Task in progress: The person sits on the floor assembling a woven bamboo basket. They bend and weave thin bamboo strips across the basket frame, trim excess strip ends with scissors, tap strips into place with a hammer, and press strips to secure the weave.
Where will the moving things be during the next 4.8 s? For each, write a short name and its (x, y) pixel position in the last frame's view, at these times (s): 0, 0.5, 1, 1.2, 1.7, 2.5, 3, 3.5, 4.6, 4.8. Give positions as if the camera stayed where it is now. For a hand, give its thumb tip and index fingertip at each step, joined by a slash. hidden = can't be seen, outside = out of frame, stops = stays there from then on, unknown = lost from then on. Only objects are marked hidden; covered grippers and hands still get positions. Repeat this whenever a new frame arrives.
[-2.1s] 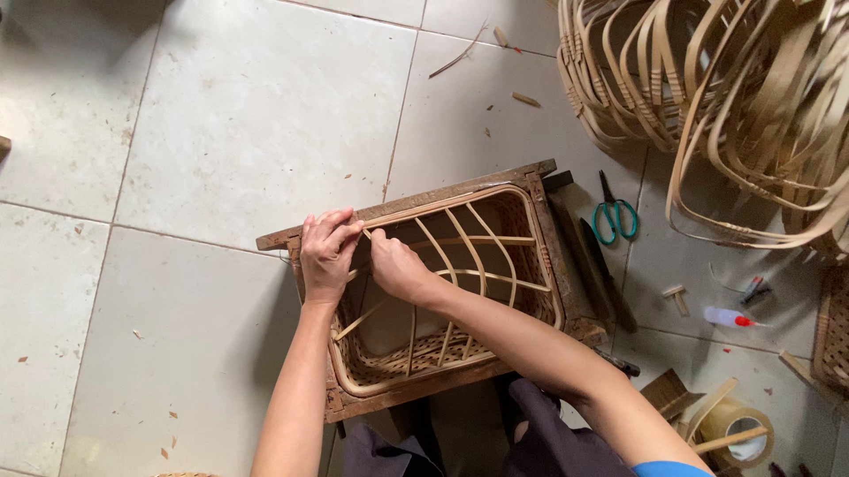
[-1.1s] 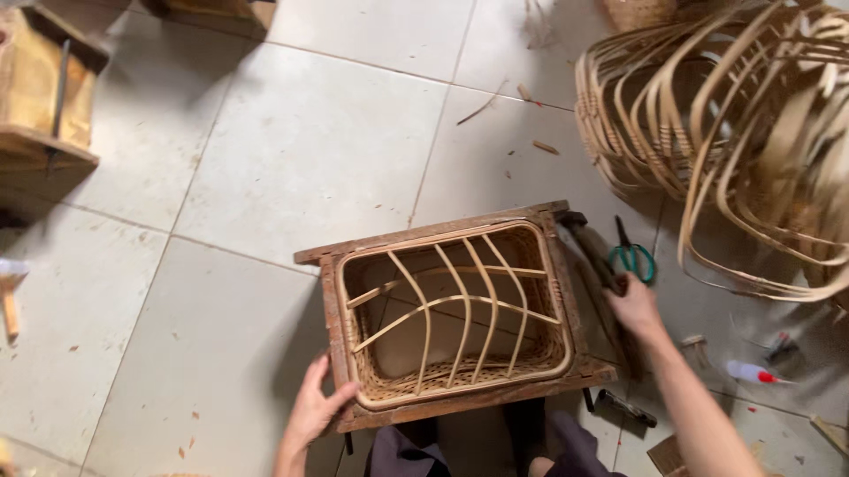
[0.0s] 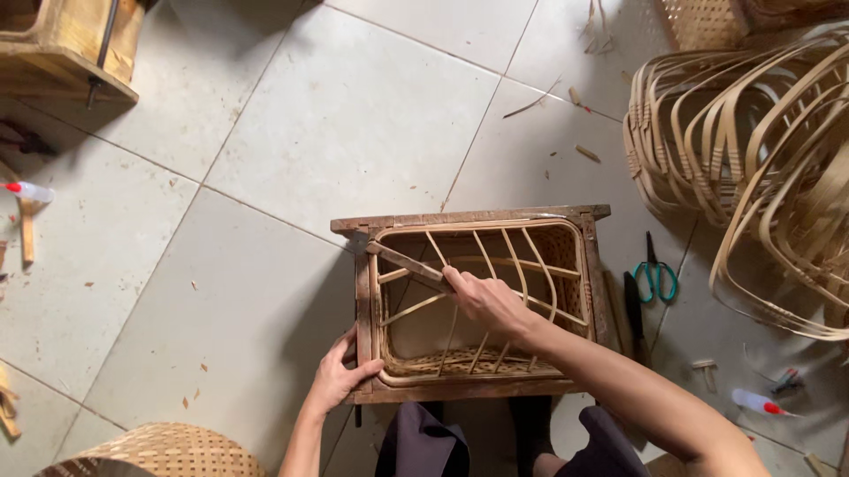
hammer with wooden handle: (411, 265) (459, 252) (514, 252) (527, 254) (623, 271) (646, 369) (642, 451) (555, 446) (427, 392) (412, 373)
left hand: (381, 363)/(357, 322) (380, 367)/(354, 323) (403, 250)/(425, 230) (389, 247)/(421, 231) (386, 253)/(420, 235) (371, 290)/(360, 260) (366, 387)/(343, 346) (369, 384)/(350, 346) (333, 346)/(352, 336) (341, 345)/(353, 342)
right hand: (450, 292)/(452, 276) (492, 284)/(492, 268) (532, 298)/(535, 270) (549, 300)/(550, 275) (622, 313)/(633, 292) (642, 403)/(655, 376) (645, 475)/(653, 452) (597, 471)/(589, 453) (472, 408)/(482, 396) (476, 382)/(470, 376)

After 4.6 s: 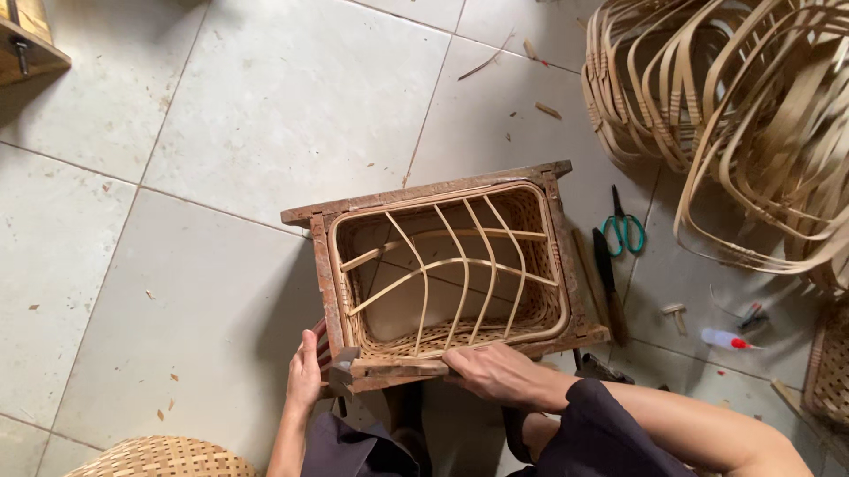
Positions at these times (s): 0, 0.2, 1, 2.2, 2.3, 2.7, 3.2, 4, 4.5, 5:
woven bamboo basket in wooden frame: (447, 276) (447, 276) (447, 276) (448, 305) (447, 306) (444, 299) (444, 292) (444, 293) (444, 292) (442, 301)
hammer with wooden handle: (405, 366) (389, 349) (607, 184) (603, 250) (603, 251) (603, 249) (607, 250) (607, 257) stops
left hand: (305, 332)/(326, 320) (315, 331)/(329, 325) (415, 231)/(416, 201) (434, 278)/(424, 234) (434, 280)/(424, 230) (424, 253)/(421, 203) (406, 237)/(397, 195) (321, 309)/(313, 284) (379, 233)/(362, 199) (395, 252)/(372, 223)
right hand: (452, 375)/(460, 362) (453, 349)/(447, 345) (601, 221)/(619, 213) (597, 279)/(615, 271) (597, 279)/(614, 271) (598, 276)/(616, 266) (601, 277)/(618, 264) (549, 260)/(550, 239) (555, 251)/(549, 240) (570, 270)/(560, 256)

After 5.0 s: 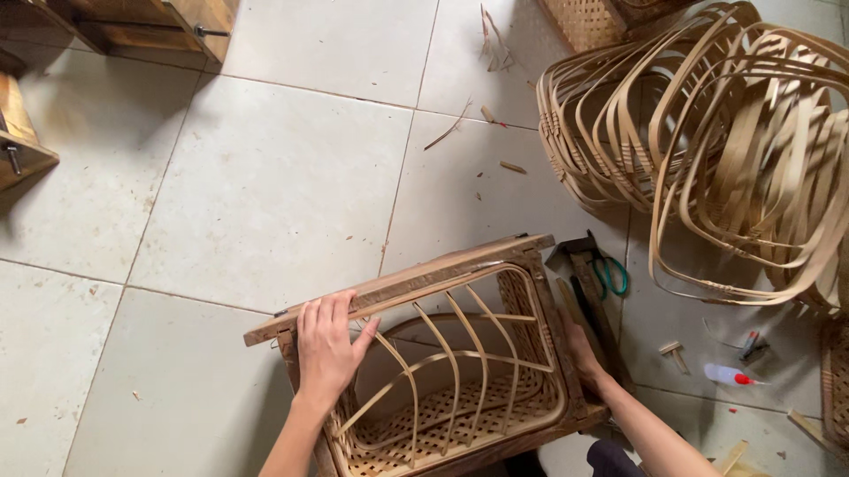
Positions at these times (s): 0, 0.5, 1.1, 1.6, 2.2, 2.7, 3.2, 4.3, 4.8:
woven bamboo basket in wooden frame: (428, 364) (428, 373) (430, 355) (427, 356) (372, 274) (321, 283) (319, 283) (360, 263) (410, 291)
left hand: (375, 320)/(350, 294) (381, 347)/(352, 317) (373, 292)/(349, 270) (490, 470)/(479, 467) (332, 364)/(336, 345) (259, 332)/(235, 303) (276, 382)/(254, 349) (261, 308)/(274, 259) (372, 397)/(363, 359)
right hand: (558, 313)/(548, 299) (563, 323)/(547, 328) (545, 303)/(533, 297) (536, 242)/(528, 208) (524, 259)/(531, 238) (440, 386)/(453, 362) (444, 388)/(455, 366) (508, 292)/(496, 255) (523, 246)/(525, 238)

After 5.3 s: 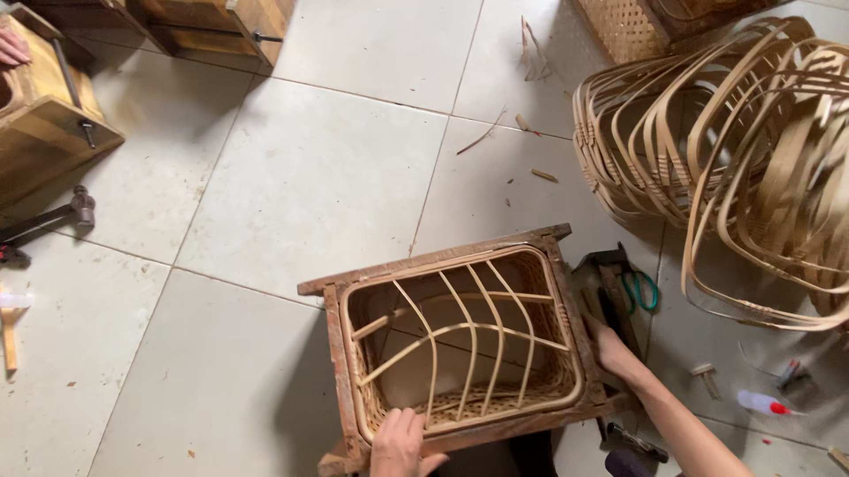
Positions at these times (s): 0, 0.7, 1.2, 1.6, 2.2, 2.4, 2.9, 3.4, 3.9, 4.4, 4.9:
green-handled scissors: (634, 280) (634, 280) (634, 280) (634, 280) (634, 280) (634, 280) (634, 280) (634, 280) (634, 280) (641, 289) (654, 301)
bunch of thin bamboo bracing strips: (484, 333) (484, 333) (499, 348) (497, 349) (463, 357) (461, 333) (677, 362) (642, 455) (633, 463) stops
left hand: (442, 457)/(420, 421) (387, 295)/(387, 285) (390, 290)/(388, 282) (389, 291)/(388, 282) (390, 290)/(390, 280) (390, 292)/(388, 280) (438, 284)/(444, 277) (435, 291)/(438, 290) (449, 306)/(446, 293) (447, 324)/(451, 292) (445, 325)/(451, 293)
right hand: (573, 326)/(568, 304) (495, 280)/(509, 291) (473, 278)/(487, 280) (462, 283)/(475, 285) (414, 317)/(428, 313) (420, 312)/(423, 309) (661, 306)/(671, 304) (612, 400)/(615, 398) (599, 421)/(596, 390) (633, 308)/(639, 289) (641, 311)/(657, 305)

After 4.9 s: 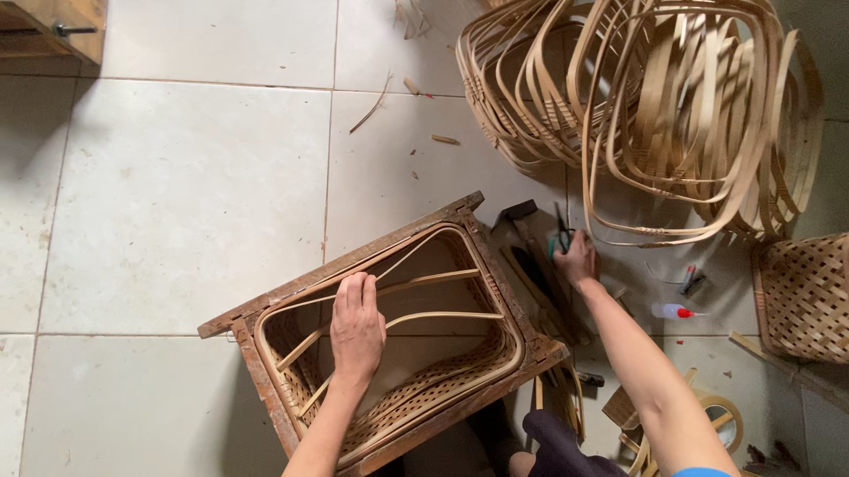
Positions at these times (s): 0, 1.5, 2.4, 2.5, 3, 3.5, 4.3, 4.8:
green-handled scissors: (561, 235) (470, 228) (470, 232) (470, 231) (463, 230) (454, 232) (449, 239) (443, 239)
right hand: (554, 245)/(566, 236) (469, 241)/(477, 210) (474, 243)/(474, 214) (473, 242)/(475, 212) (468, 244)/(470, 211) (456, 248)/(459, 212) (450, 254)/(451, 217) (442, 255)/(441, 216)

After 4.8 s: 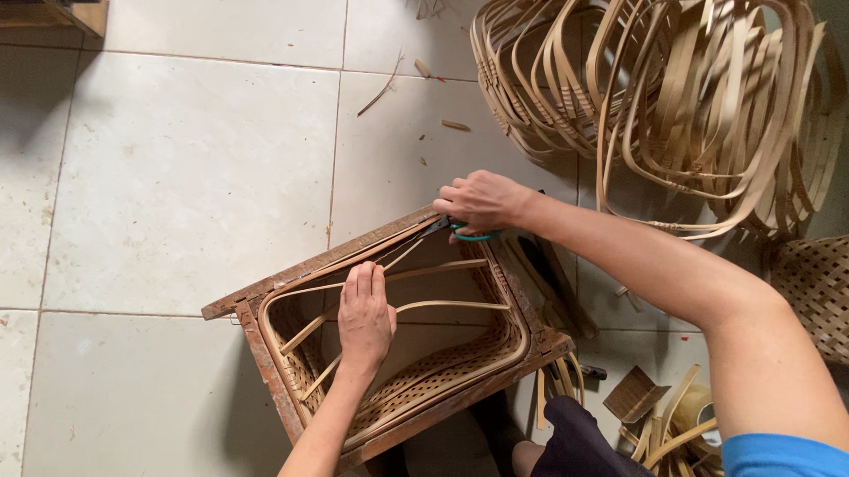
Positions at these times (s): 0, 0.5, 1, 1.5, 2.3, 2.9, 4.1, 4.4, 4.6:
green-handled scissors: (452, 227) (442, 231) (461, 226) (433, 237) (424, 240) (415, 244) (405, 253) (406, 250) (399, 252)
left hand: (382, 303)/(375, 265) (381, 304)/(375, 268) (382, 302)/(375, 265) (383, 304)/(376, 266) (383, 305)/(375, 264) (385, 304)/(375, 264) (391, 309)/(383, 283) stops
right hand: (449, 244)/(450, 204) (442, 238)/(448, 208) (464, 240)/(468, 204) (434, 234)/(438, 215) (424, 225)/(434, 218) (420, 249)/(419, 222) (407, 243)/(411, 229) (408, 248)/(409, 226) (405, 262)/(406, 226)

